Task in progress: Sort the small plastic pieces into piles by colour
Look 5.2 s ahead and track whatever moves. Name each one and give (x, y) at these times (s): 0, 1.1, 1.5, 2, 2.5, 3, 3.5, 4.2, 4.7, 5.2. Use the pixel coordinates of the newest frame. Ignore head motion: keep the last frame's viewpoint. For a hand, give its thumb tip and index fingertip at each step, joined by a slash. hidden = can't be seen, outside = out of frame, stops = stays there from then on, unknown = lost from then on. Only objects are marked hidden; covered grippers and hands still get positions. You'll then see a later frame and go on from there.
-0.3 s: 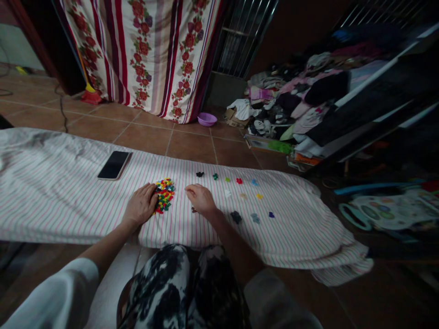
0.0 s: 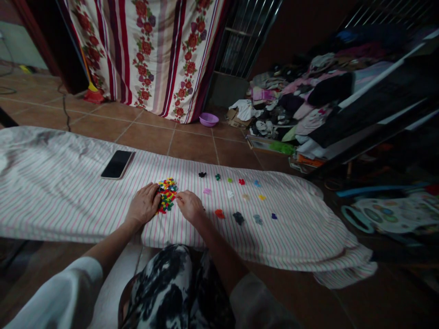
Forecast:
small red plastic piece: (178, 196) (176, 198) (179, 196) (184, 193) (235, 182) (248, 181) (246, 181) (244, 181) hidden hidden
right hand: (179, 200)/(175, 199) (176, 199)/(175, 198) (179, 199)/(177, 198) (185, 197)/(181, 194) (235, 184)/(231, 182) (249, 183)/(245, 180) (245, 183)/(243, 179) (247, 183)/(242, 178) (233, 179)/(227, 175) (190, 187)/(183, 185)

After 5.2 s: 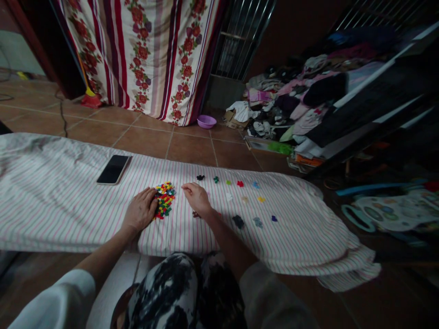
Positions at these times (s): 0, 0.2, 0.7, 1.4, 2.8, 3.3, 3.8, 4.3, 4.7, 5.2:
small grey-blue plastic piece: hidden hidden hidden (179, 191) (263, 228) hidden hidden hidden hidden hidden
left hand: (157, 201)/(158, 192) (157, 201)/(159, 193) (157, 201)/(159, 193) (158, 202)/(158, 194) (157, 202)/(157, 194) (158, 202)/(158, 195) (155, 199)/(155, 192) (152, 200)/(155, 194) (149, 214)/(148, 201) (153, 217)/(146, 201)
right hand: (188, 191)/(181, 189) (182, 194)/(176, 192) (177, 195)/(174, 193) (180, 194)/(178, 192) (263, 230)/(259, 224) (260, 230)/(259, 221) (257, 225)/(255, 219) (257, 225)/(254, 219) (258, 224)/(257, 219) (265, 222)/(262, 216)

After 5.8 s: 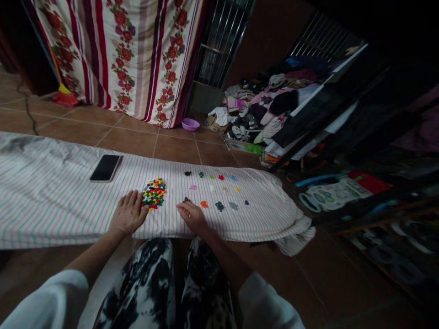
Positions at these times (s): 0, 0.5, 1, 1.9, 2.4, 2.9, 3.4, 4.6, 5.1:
small beige plastic piece: hidden hidden hidden (170, 180) (174, 180) (210, 180) (229, 189) (227, 190) hidden
right hand: (180, 209)/(176, 209) (175, 191)/(170, 189) (169, 183)/(165, 181) (169, 180)/(167, 182) (173, 181)/(171, 181) (210, 181)/(207, 180) (232, 191)/(229, 190) (232, 194)/(228, 190) (228, 191)/(225, 189)

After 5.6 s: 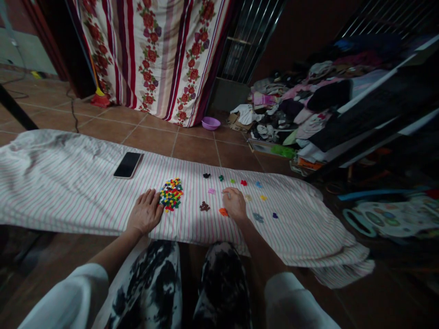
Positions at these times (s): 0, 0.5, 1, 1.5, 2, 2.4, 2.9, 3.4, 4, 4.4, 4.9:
small white plastic piece: hidden hidden hidden hidden hidden hidden hidden hidden hidden (176, 190) (202, 188)
right hand: (227, 195)/(222, 193) (204, 195)/(198, 193) (181, 200)/(176, 197) (177, 199)/(172, 196) (175, 195)/(171, 192) (175, 195)/(169, 192) (174, 193)/(167, 192) (171, 190)/(169, 192) (170, 191)/(168, 191) (178, 189)/(176, 188) (202, 187)/(201, 190)

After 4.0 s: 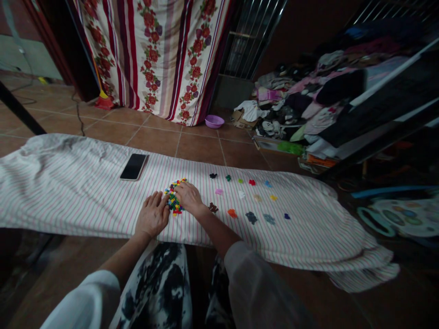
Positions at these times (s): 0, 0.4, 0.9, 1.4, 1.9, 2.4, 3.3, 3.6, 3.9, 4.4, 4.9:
small white plastic piece: hidden (183, 191) (210, 189) (244, 190) (248, 197) (244, 194) hidden hidden hidden hidden hidden
right hand: (176, 192)/(174, 193) (185, 190)/(183, 189) (210, 188)/(208, 191) (242, 193)/(240, 192) (251, 200)/(247, 198) (250, 197)/(244, 195) (226, 192)/(220, 191) (207, 192)/(200, 191) (195, 190)/(189, 188) (190, 187)/(182, 182) (185, 187)/(178, 185)

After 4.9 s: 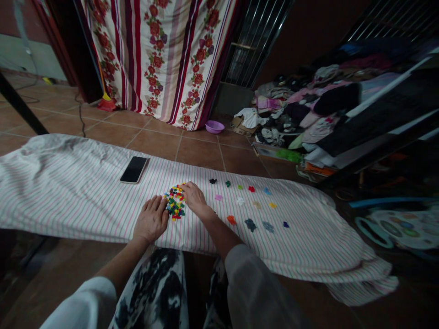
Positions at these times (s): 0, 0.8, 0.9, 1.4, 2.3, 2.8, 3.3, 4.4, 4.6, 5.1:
small yellow plastic piece: hidden hidden hidden (185, 192) (239, 200) (272, 204) (278, 207) hidden hidden hidden
right hand: (185, 192)/(178, 189) (180, 193)/(176, 191) (180, 193)/(177, 192) (186, 191)/(186, 193) (240, 201)/(237, 201) (272, 205)/(269, 202) (281, 207)/(277, 205) unknown

